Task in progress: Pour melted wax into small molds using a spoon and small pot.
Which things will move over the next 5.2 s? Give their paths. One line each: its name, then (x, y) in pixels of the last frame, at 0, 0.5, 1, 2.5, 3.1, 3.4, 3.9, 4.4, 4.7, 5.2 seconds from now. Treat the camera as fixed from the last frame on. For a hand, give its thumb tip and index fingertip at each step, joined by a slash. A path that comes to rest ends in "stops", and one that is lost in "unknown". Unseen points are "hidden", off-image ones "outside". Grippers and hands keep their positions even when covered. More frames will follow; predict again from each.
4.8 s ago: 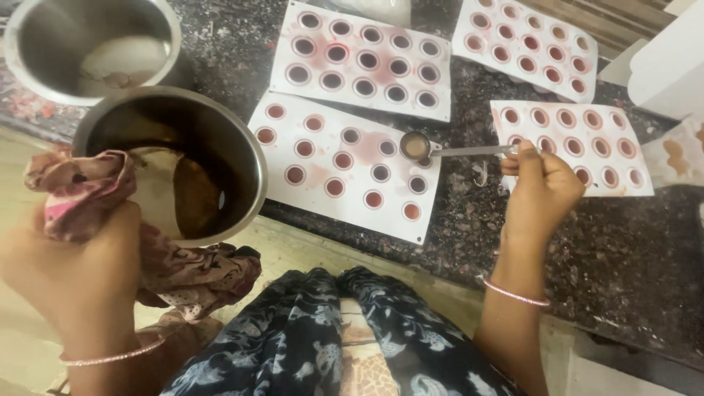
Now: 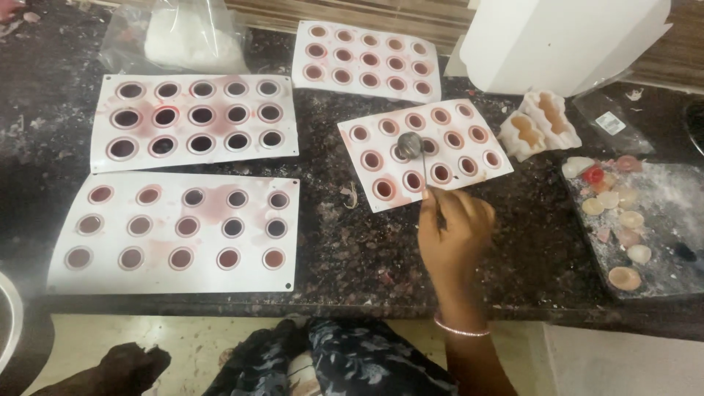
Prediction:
small steel pot with wax residue: hidden hidden outside (431, 250) (396, 233) (392, 232) (363, 248) stops
long-handled metal spoon: (421, 167) (441, 150) (339, 246) (442, 247) (462, 190) (485, 152) (458, 152) (444, 159) stops
pink patterned cloth: hidden hidden outside (396, 265) (353, 244) (346, 246) (313, 281) stops
right hand: (427, 194)/(430, 189) (497, 174)/(486, 176) (440, 252)/(429, 255) (480, 228)/(472, 235) (530, 159)/(524, 167) (549, 132)/(538, 138) (513, 135)/(504, 143) (484, 140)/(475, 147) (478, 141)/(472, 151) (474, 143)/(468, 152)

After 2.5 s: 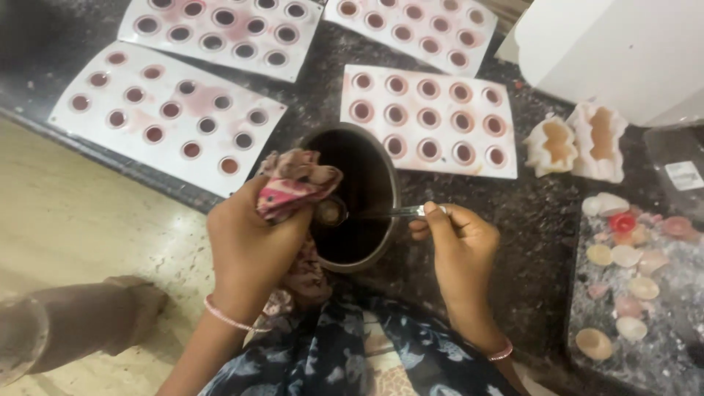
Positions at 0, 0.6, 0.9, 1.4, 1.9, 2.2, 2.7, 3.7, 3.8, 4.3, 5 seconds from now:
small steel pot with wax residue: (343, 198) (330, 176) (325, 173) (292, 180) (292, 176) (292, 176) (291, 178) (281, 185) (279, 184) (272, 185) (273, 182)
long-handled metal spoon: (380, 212) (425, 156) (478, 126) (455, 123) (426, 120) (421, 119) (417, 120) (522, 110) (524, 110) (508, 108) (514, 125)
pink patterned cloth: (295, 196) (275, 167) (266, 166) (221, 188) (222, 187) (223, 187) (221, 190) (212, 197) (209, 199) (202, 202) (202, 201)
left hand: (312, 201)/(292, 183) (284, 172)/(274, 170) (278, 174)/(272, 166) (240, 195)/(238, 185) (237, 194)/(237, 187) (238, 196)/(239, 189) (236, 198)/(235, 183) (232, 205)/(224, 190) (232, 205)/(225, 191) (226, 209)/(217, 189) (230, 205)/(218, 188)
right hand: (430, 206)/(421, 213) (519, 141)/(507, 149) (564, 119)/(547, 123) (526, 117)/(512, 125) (478, 108)/(467, 116) (468, 105)/(459, 118) (461, 106)/(453, 116) (598, 108)/(577, 117) (599, 109)/(578, 119) (574, 104)/(555, 112) (588, 128)/(570, 135)

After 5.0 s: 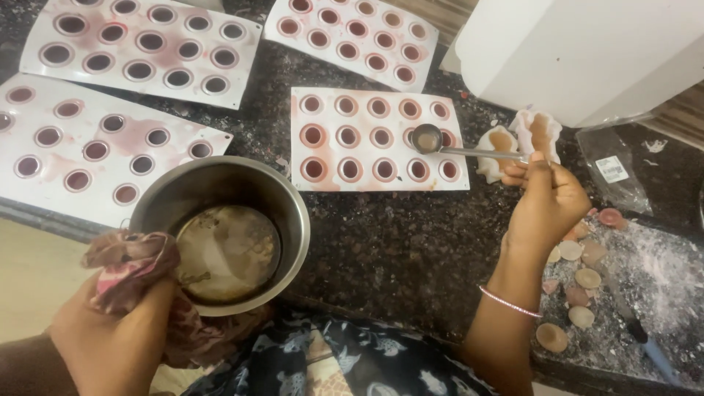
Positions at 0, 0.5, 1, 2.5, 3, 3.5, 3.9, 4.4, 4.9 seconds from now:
small steel pot with wax residue: (220, 235) (234, 241) (240, 243) (237, 245) (231, 246) (232, 243) (233, 243) (232, 241) (228, 247)
long-handled metal spoon: (470, 152) (484, 130) (456, 112) (487, 121) (509, 111) (501, 115) (497, 115) (498, 137) (497, 152)
pink patterned cloth: (133, 272) (153, 269) (163, 273) (158, 280) (152, 281) (153, 277) (154, 277) (152, 273) (145, 280)
left hand: (169, 272)/(154, 252) (182, 275)/(165, 246) (191, 273)/(173, 260) (187, 286)/(168, 260) (184, 285)/(172, 261) (188, 282)/(178, 254) (187, 280)/(167, 252) (183, 279)/(172, 254) (182, 285)/(162, 259)
right hand: (539, 155)/(523, 162) (550, 128)/(533, 137) (514, 110)/(502, 114) (545, 121)/(528, 128) (562, 115)/(542, 123) (542, 111)/(521, 129) (534, 111)/(520, 124) (550, 139)/(532, 146) (535, 157)/(522, 155)

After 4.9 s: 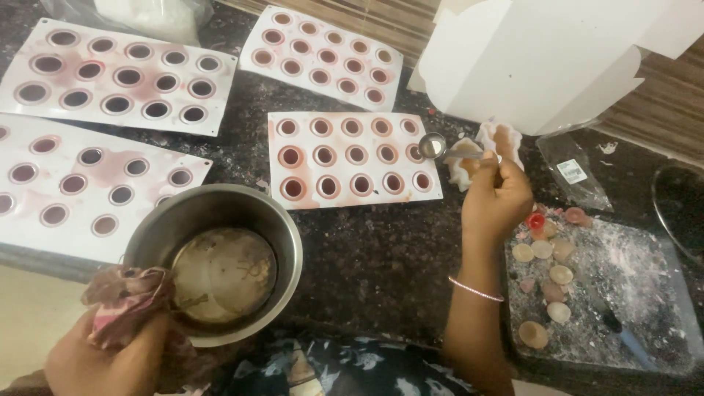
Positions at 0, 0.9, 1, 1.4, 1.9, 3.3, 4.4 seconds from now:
small steel pot with wax residue: (212, 265) (220, 266) (224, 266) (230, 268) (235, 270) (243, 270) (269, 237)
long-handled metal spoon: (460, 154) (465, 180) (469, 186) (466, 194) (459, 198) (471, 208) (321, 267)
pink patterned cloth: (129, 305) (139, 304) (143, 302) (149, 304) (154, 305) (162, 306) (221, 264)
left hand: (167, 306)/(146, 282) (172, 308)/(155, 287) (174, 307)/(158, 287) (176, 312)/(161, 288) (181, 313)/(170, 294) (191, 309)/(177, 292) (243, 271)/(217, 255)
right hand: (492, 155)/(482, 155) (507, 191)/(496, 193) (507, 199)/(496, 199) (494, 212)/(488, 215) (477, 226)/(476, 226) (512, 242)/(500, 240) (359, 287)/(354, 277)

